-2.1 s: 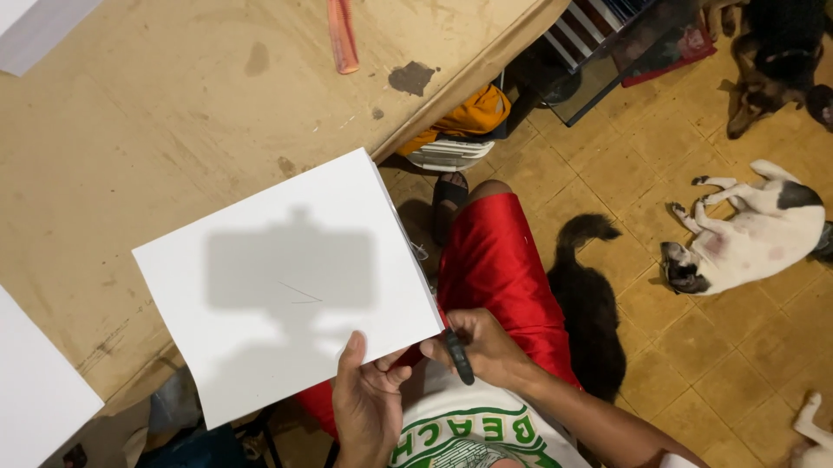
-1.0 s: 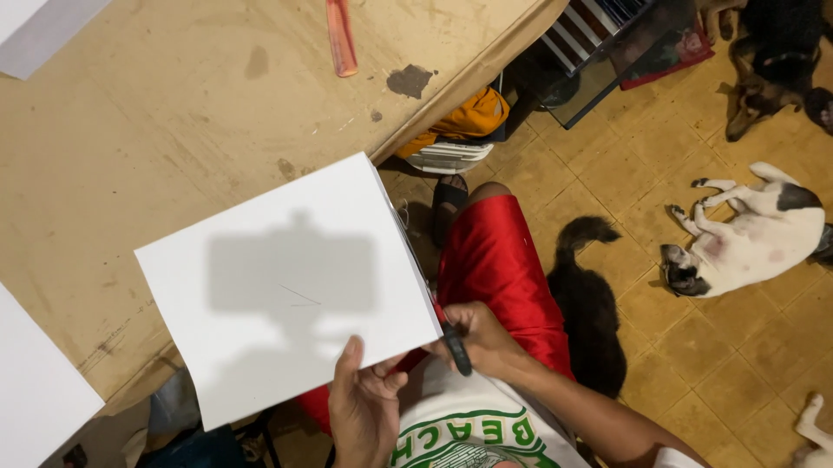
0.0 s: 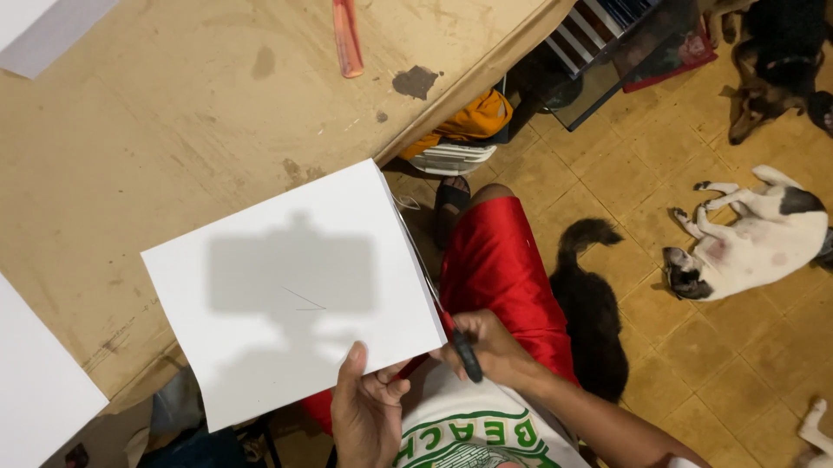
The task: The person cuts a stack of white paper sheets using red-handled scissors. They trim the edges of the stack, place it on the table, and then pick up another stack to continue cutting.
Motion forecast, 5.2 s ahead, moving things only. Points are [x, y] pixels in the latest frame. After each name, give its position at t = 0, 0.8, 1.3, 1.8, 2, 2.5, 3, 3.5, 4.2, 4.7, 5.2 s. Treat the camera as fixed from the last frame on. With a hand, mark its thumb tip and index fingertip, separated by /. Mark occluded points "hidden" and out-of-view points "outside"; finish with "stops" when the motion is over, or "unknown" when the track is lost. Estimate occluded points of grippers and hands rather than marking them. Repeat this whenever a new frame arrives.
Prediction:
white paper stack with a check mark: [293, 292] [289, 288] [291, 276] [291, 276] [291, 275] [294, 275] [206, 275] [170, 280] [179, 262] [185, 265] [184, 267]
red-handled scissors: [445, 317] [458, 290] [446, 309] [448, 307] [450, 308] [450, 309] [474, 273] [452, 293] [446, 296] [420, 317] [435, 297]
left hand: [359, 347]/[384, 333] [368, 344]/[393, 334] [369, 323]/[386, 325] [368, 324]/[384, 335] [367, 324]/[388, 343] [370, 325]/[382, 330] [126, 372]/[172, 352] [248, 342]/[256, 308] [301, 306]/[305, 297] [304, 302]/[316, 289] [269, 383]/[268, 375]
right hand: [432, 353]/[445, 357] [446, 329]/[469, 339] [433, 350]/[469, 357] [434, 344]/[472, 356] [432, 340]/[465, 358] [430, 339]/[463, 356] [455, 304]/[477, 324] [438, 331]/[467, 340] [433, 338]/[446, 341] [420, 372]/[432, 370] [437, 349]/[453, 361]

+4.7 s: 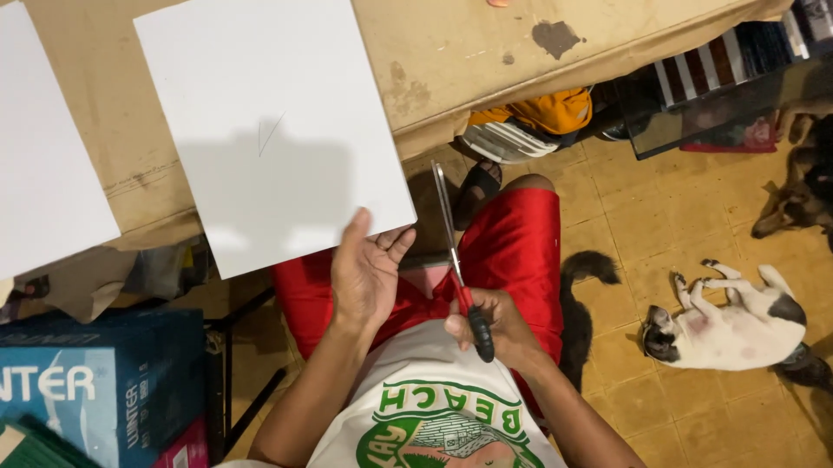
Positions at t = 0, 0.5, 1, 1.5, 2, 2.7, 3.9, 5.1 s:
white paper stack with a check mark: [279, 120] [273, 123] [279, 136] [279, 136] [279, 136] [279, 136] [281, 149] [283, 151]
red-handled scissors: [458, 273] [484, 258] [482, 260] [477, 261] [490, 256] [485, 257] [477, 264] [474, 265]
left hand: [363, 212]/[376, 204] [293, 277]/[292, 269] [338, 248]/[330, 242] [318, 264]/[323, 254] [291, 260]/[304, 268] [316, 283]/[275, 276] [313, 258]/[286, 205] [315, 260]/[287, 204]
right hand: [441, 323]/[450, 326] [468, 308]/[475, 325] [469, 312]/[479, 326] [464, 313]/[473, 331] [475, 304]/[486, 321] [470, 303]/[474, 316] [461, 313]/[469, 322] [458, 313]/[466, 322]

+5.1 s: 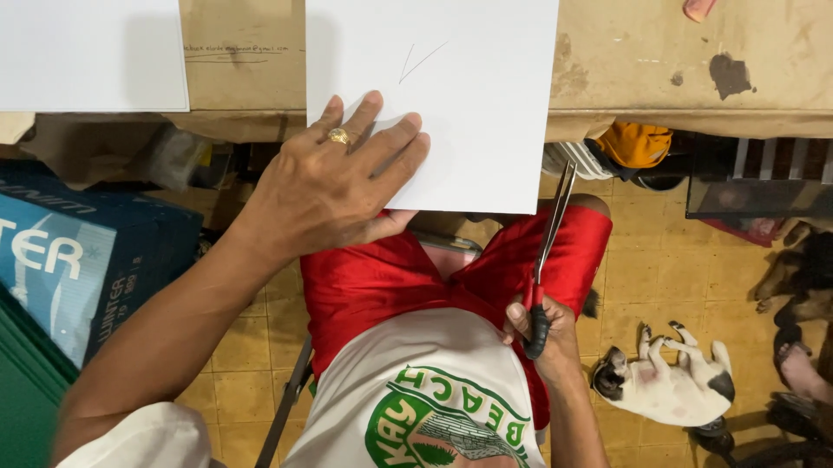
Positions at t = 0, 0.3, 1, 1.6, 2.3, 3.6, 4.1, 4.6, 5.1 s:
white paper stack with a check mark: [429, 78] [428, 78] [430, 77] [429, 78] [439, 72] [578, 104] [580, 104] [541, 99] [541, 101]
red-handled scissors: [540, 265] [539, 265] [539, 265] [537, 264] [543, 263] [573, 269] [553, 269] [548, 268] [561, 266]
left hand: [408, 210]/[418, 141] [397, 211]/[420, 140] [403, 202]/[420, 135] [404, 203]/[419, 134] [311, 149]/[335, 137] [568, 218]/[564, 229] [571, 220]/[569, 232] [535, 215]/[536, 223] [525, 201]/[526, 221]
right hand: [509, 307]/[511, 318] [509, 308]/[511, 318] [509, 308]/[511, 318] [507, 307]/[512, 320] [513, 305]/[516, 317] [547, 323]/[540, 331] [520, 308]/[526, 318] [515, 306]/[523, 318] [529, 303]/[533, 313]

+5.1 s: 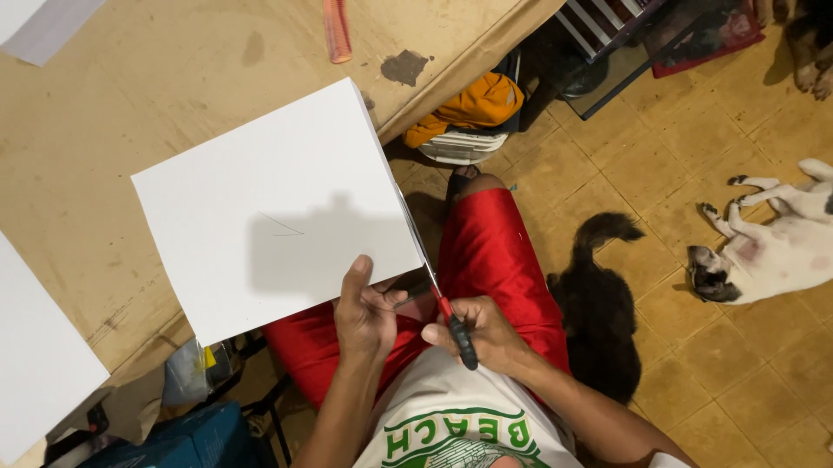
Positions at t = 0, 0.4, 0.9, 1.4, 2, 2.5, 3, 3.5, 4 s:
white paper stack with a check mark: [279, 214] [277, 214] [276, 216] [281, 224] [286, 227] [289, 239] stops
left hand: [362, 263]/[372, 278] [362, 266]/[375, 280] [360, 274]/[372, 285] [363, 275]/[378, 284] [367, 275]/[375, 291] [375, 289]/[390, 308] [376, 284]/[381, 305] [373, 285]/[374, 308] [374, 286]/[388, 290]
right hand: [425, 336]/[441, 339] [427, 333]/[446, 337] [424, 341]/[439, 346] [414, 330]/[452, 342] [418, 332]/[451, 343] [420, 324]/[453, 334] [421, 321]/[461, 333] [444, 332]/[461, 334] [418, 322]/[450, 333]

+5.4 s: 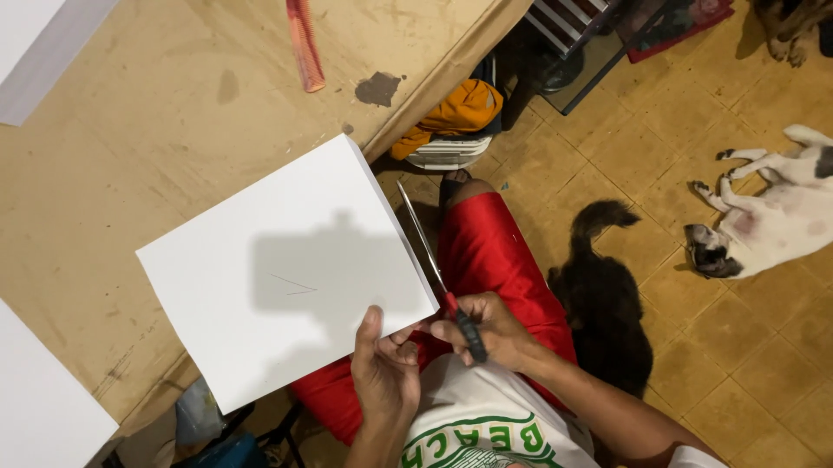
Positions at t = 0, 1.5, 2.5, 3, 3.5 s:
white paper stack with a check mark: [286, 274] [287, 272] [284, 274] [283, 273] [225, 242]
red-handled scissors: [442, 283] [440, 283] [432, 284] [462, 265] [459, 284]
left hand: [373, 312]/[380, 332] [375, 312]/[380, 317] [373, 313]/[384, 307] [374, 313]/[388, 303] [250, 320]/[274, 296]
right hand: [432, 329]/[463, 340] [434, 329]/[456, 338] [426, 322]/[437, 322] [446, 297]/[466, 318] [457, 315]/[468, 334]

